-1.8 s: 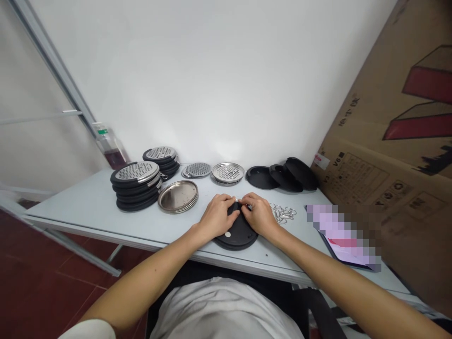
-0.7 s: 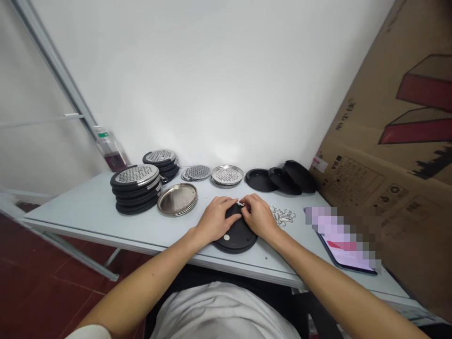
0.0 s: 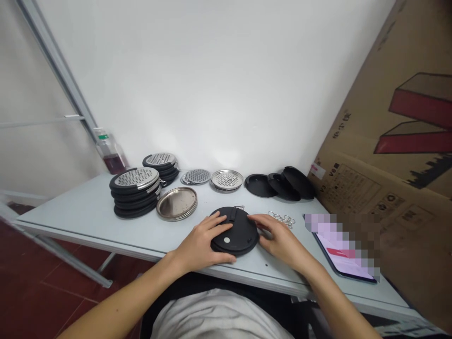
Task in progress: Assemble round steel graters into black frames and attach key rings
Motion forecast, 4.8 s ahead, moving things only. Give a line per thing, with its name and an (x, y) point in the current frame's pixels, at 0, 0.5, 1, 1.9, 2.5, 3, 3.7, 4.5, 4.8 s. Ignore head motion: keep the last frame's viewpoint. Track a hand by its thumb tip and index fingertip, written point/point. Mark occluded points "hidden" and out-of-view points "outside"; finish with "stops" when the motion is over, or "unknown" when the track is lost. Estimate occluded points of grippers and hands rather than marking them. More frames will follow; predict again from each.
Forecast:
round steel grater in black frame: (234, 231) (223, 208) (233, 218) (233, 225) (231, 225) (228, 226) (230, 225) (156, 165) (136, 171)
left hand: (234, 262)/(233, 225) (206, 206)/(207, 192) (212, 208)/(217, 203) (223, 247)/(223, 216) (230, 256)/(222, 210) (224, 251)/(218, 217) (229, 254)/(224, 213) (146, 178)/(147, 162) (126, 179)/(127, 168)
right hand: (260, 234)/(246, 219) (244, 234)/(248, 205) (260, 218)/(260, 204) (262, 236)/(251, 224) (262, 221)/(253, 207) (262, 214)/(256, 214) (258, 229)/(252, 216) stops

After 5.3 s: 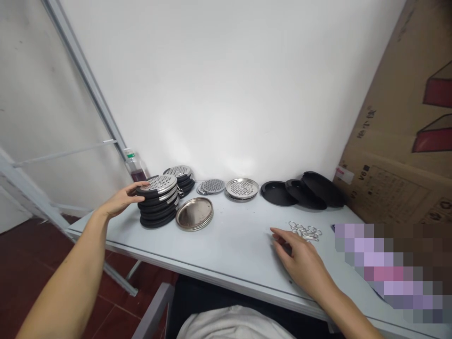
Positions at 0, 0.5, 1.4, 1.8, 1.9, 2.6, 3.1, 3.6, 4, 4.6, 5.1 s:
round steel tray: (194, 212) (194, 212) (218, 204) (252, 238) (253, 238) (253, 242) (253, 242) (255, 243) (255, 243) (254, 238) (254, 238)
flat perforated steel disc: (213, 186) (213, 186) (213, 186) (213, 186) (213, 186) (214, 185) (213, 184) (218, 177) (249, 229) (254, 237) (253, 239)
left hand: (147, 195)/(149, 184) (160, 194)/(158, 189) (229, 222)/(231, 225) (272, 261)/(271, 266) (275, 263)/(273, 266) (221, 195)/(214, 181) (217, 187)/(212, 183) (217, 178)/(219, 176) (246, 237)/(253, 237) (248, 246)/(255, 236) (252, 271)/(256, 233)
right hand: (276, 242)/(270, 231) (275, 242)/(269, 233) (280, 238)/(274, 227) (279, 238)/(274, 232) (278, 239)/(273, 234) (277, 240)/(271, 233) (277, 240)/(270, 233) (285, 238)/(277, 224) (285, 237)/(278, 223) (278, 240)/(271, 229) (277, 239)/(272, 227)

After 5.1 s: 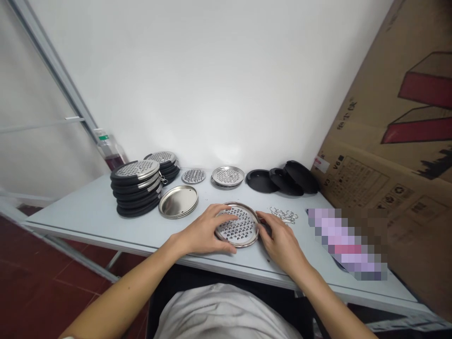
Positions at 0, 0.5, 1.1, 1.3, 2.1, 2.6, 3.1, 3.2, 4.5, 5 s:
left hand: (234, 254)/(239, 219) (233, 259)/(232, 207) (232, 256)/(230, 206) (232, 255)/(230, 205) (222, 213)/(227, 210) (225, 216)/(224, 213) (227, 216)/(223, 217) (227, 215)/(223, 218) (217, 220)/(226, 217) (219, 222)/(225, 218)
right hand: (259, 224)/(255, 213) (244, 246)/(247, 208) (243, 248)/(245, 210) (243, 247)/(244, 210) (246, 249)/(245, 212) (248, 249)/(245, 212) (247, 249)/(245, 211) (248, 249)/(245, 211) (247, 251)/(244, 214) (246, 251)/(245, 215)

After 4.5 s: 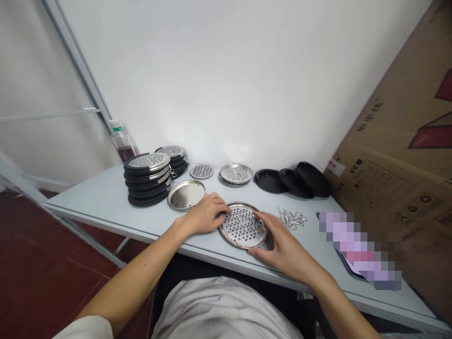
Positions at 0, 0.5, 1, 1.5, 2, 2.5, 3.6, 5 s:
left hand: (225, 215)/(233, 213) (226, 217)/(233, 214) (224, 216)/(237, 208) (224, 217)/(233, 215) (224, 217)/(232, 217) (221, 214)/(233, 207) (226, 211)/(228, 204) (238, 184)/(231, 177)
right hand: (253, 248)/(253, 212) (253, 248)/(253, 213) (253, 248)/(253, 211) (253, 248)/(253, 211) (253, 248)/(253, 212) (254, 248)/(253, 212) (252, 250)/(251, 215) (261, 225)/(264, 207)

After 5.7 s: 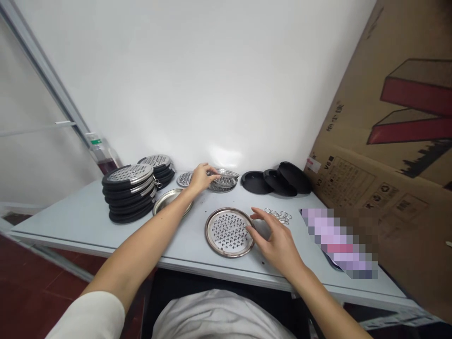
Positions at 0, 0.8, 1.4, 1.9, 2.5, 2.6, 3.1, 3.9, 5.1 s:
perforated steel grater lid: (222, 174) (210, 154) (227, 219) (229, 221) (231, 229) stops
left hand: (219, 176)/(217, 173) (200, 166)/(197, 170) (207, 221)/(206, 214) (212, 228)/(209, 211) (217, 238)/(214, 220) (217, 244)/(214, 217) (219, 257)/(218, 219) (220, 259)/(224, 224) (221, 257)/(223, 222)
right hand: (249, 226)/(250, 209) (250, 225)/(259, 201) (247, 233)/(248, 208) (247, 239)/(246, 214) (251, 250)/(248, 217) (251, 252)/(248, 219) (245, 252)/(246, 221) (245, 254)/(243, 220) (244, 252)/(243, 219)

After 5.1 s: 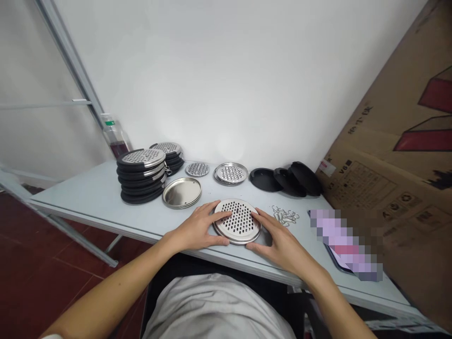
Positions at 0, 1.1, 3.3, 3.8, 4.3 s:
round steel tray: (237, 226) (236, 224) hidden (281, 210) (268, 226)
perforated steel grater lid: (237, 219) (236, 218) hidden (279, 205) (267, 220)
round black frame: (307, 177) (307, 177) (222, 210) (237, 219) (229, 218)
left hand: (228, 246)/(231, 213) (228, 245)/(231, 213) (211, 211)/(209, 204) (228, 236)/(242, 231) (224, 216)/(223, 205)
right hand: (251, 244)/(252, 213) (256, 228)/(254, 208) unknown

